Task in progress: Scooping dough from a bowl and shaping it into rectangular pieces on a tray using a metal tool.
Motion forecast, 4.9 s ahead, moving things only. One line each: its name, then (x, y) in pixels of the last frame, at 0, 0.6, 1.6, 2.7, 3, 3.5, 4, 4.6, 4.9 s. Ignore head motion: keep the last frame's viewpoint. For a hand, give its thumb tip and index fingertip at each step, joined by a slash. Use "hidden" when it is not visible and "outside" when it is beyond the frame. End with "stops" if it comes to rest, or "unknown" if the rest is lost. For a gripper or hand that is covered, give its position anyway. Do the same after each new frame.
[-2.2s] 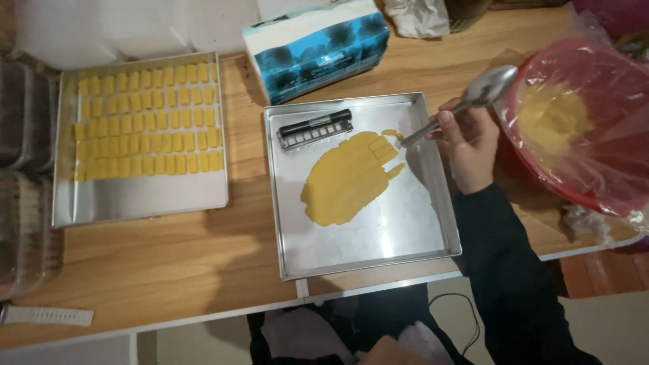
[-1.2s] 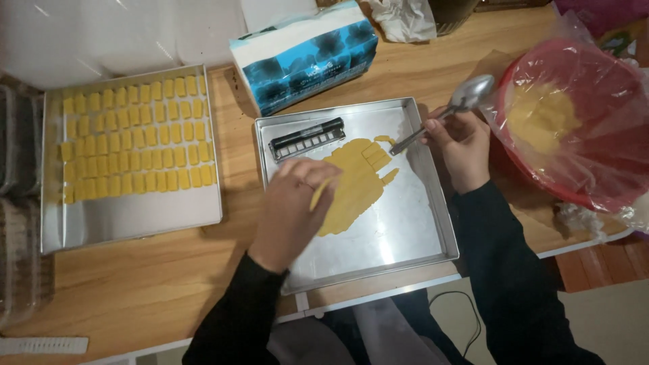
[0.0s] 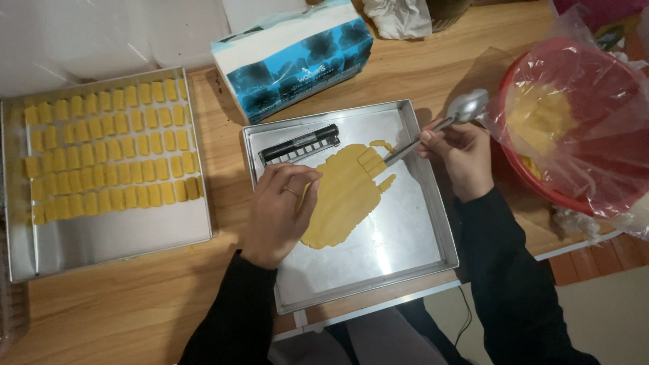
metal spoon: (440, 126) (440, 127) (439, 127) (434, 130) (434, 130) (432, 131) stops
right hand: (422, 130)/(424, 127) (420, 132)/(422, 129) (419, 131)/(422, 127) (412, 134)/(416, 130) (413, 134)/(416, 130) (411, 135)/(414, 130) (407, 138)/(410, 134) stops

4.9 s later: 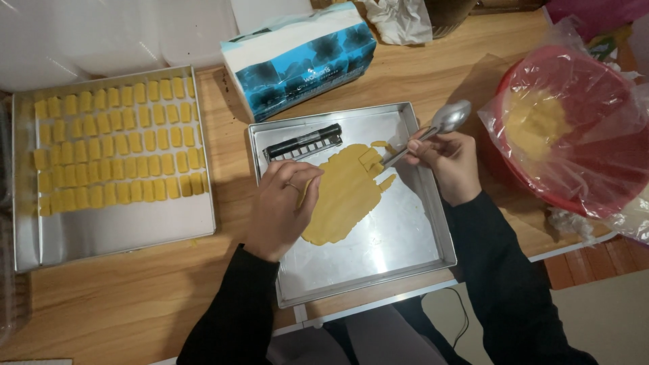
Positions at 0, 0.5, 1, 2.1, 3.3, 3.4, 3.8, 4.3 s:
metal spoon: (428, 134) (430, 133) (431, 132) (416, 145) (404, 153) stops
rectangular yellow dough piece: (375, 170) (376, 169) (376, 169) (362, 177) (346, 182) stops
left hand: (318, 180)/(321, 175) (317, 180)/(321, 174) (316, 180)/(320, 173) (369, 201)/(357, 168) (360, 191)/(350, 174) (362, 193)/(349, 173) (358, 191)/(345, 170) (359, 189)/(350, 177)
right hand: (406, 139)/(409, 135) (410, 137)/(412, 133) (410, 138)/(412, 133) (399, 150)/(399, 144) (395, 159)/(386, 151) (395, 159)/(386, 150) (405, 150)/(395, 144) (401, 154)/(392, 149)

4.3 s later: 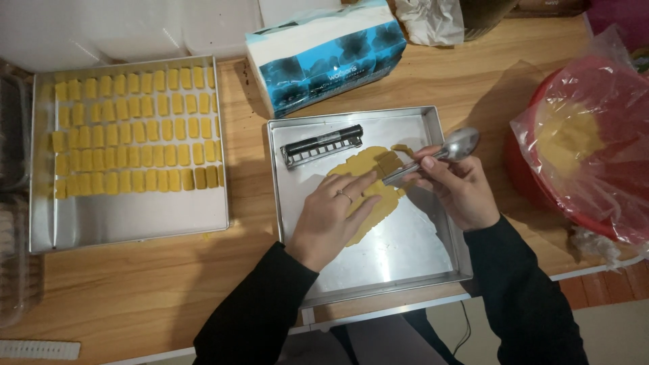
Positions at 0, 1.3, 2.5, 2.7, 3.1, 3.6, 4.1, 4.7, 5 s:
left hand: (382, 195)/(373, 181) (377, 201)/(373, 178) (376, 193)/(375, 185) (381, 206)/(374, 183) (377, 201)/(372, 179) (373, 196)/(369, 181) (372, 199)/(363, 177) (374, 202)/(364, 172) (369, 197)/(358, 170)
right hand: (426, 160)/(416, 154) (422, 165)/(412, 157) (416, 170)/(406, 162) (419, 167)/(409, 159) (419, 168)/(409, 159) (419, 168)/(411, 160) (424, 162)/(416, 155) (426, 159)/(419, 152) (431, 155)/(422, 150)

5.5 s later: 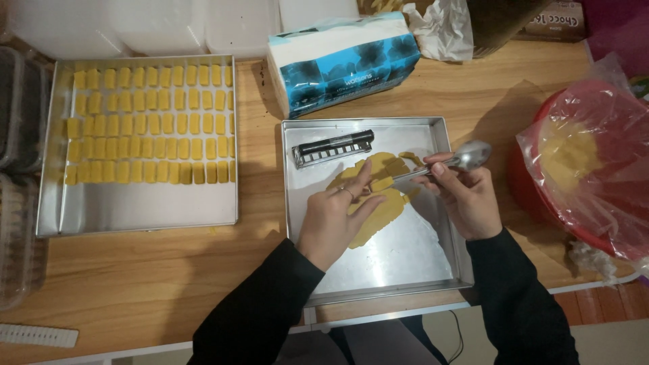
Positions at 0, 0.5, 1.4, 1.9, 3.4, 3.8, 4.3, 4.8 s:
metal spoon: (442, 165) (436, 169) (444, 165) (457, 174) (412, 211) (414, 212) (419, 209) (434, 208)
rectangular yellow dough piece: (382, 184) (377, 189) (366, 184) (378, 194) (375, 192) (377, 191) (380, 191) (378, 198)
left hand: (382, 197)/(374, 166) (379, 200)/(381, 176) (367, 172)/(373, 167) (379, 191)/(381, 182) (374, 191)/(374, 170) (368, 182)/(378, 172) (372, 185)/(379, 170) (375, 190)/(379, 173)
right hand: (435, 166)/(427, 160) (428, 170)/(420, 163) (456, 155)/(442, 155) (446, 176)/(425, 177) (399, 219)/(393, 238) (404, 218)/(403, 237) (409, 214)/(407, 234) (400, 208)/(397, 185)

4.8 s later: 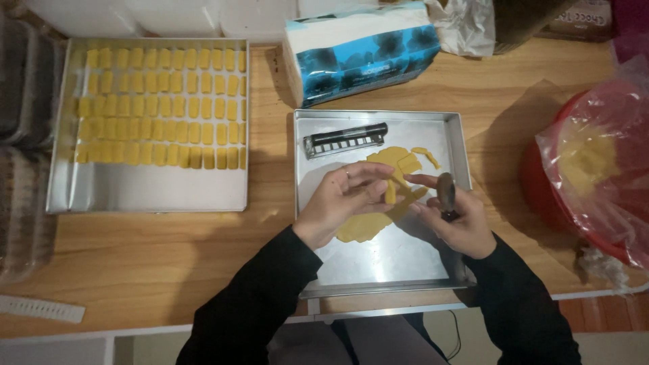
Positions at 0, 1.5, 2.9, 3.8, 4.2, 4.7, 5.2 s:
metal spoon: (447, 206) (496, 193) hidden (501, 212) (499, 212) (500, 211) (486, 211)
rectangular yellow dough piece: (390, 193) (224, 178) (237, 182) (243, 180) (246, 181) (243, 180) (239, 179)
left hand: (388, 184)/(393, 167) (226, 175)/(221, 177) (216, 181)/(222, 179) (237, 194)/(229, 172) (240, 196)/(232, 171) (233, 193)/(230, 166) (222, 188)/(226, 166)
right hand: (412, 204)/(410, 180) (482, 158)/(477, 160) (513, 176)/(506, 158) (520, 168)/(510, 147) (518, 165)/(505, 148) (516, 162)/(508, 147) (502, 160)/(494, 146)

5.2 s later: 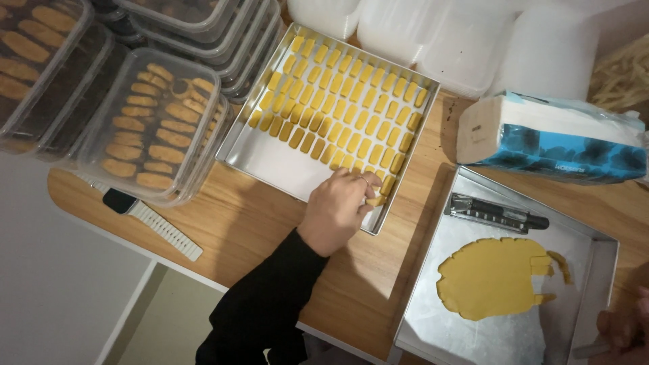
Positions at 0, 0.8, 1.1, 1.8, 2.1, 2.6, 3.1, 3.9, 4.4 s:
metal spoon: (602, 348) (613, 349) (623, 347) outside outside outside outside outside outside
left hand: (363, 205)/(378, 188) (361, 199)/(379, 184) (359, 197)/(385, 185) (354, 242)/(358, 214) (413, 254)/(424, 227) (417, 213)/(428, 200) (553, 284)/(585, 268) (544, 296)/(567, 265) (532, 293)/(546, 261)
right hand: outside/(641, 287) (642, 316)/(647, 302) outside outside outside outside outside outside/(645, 269) outside/(638, 271)

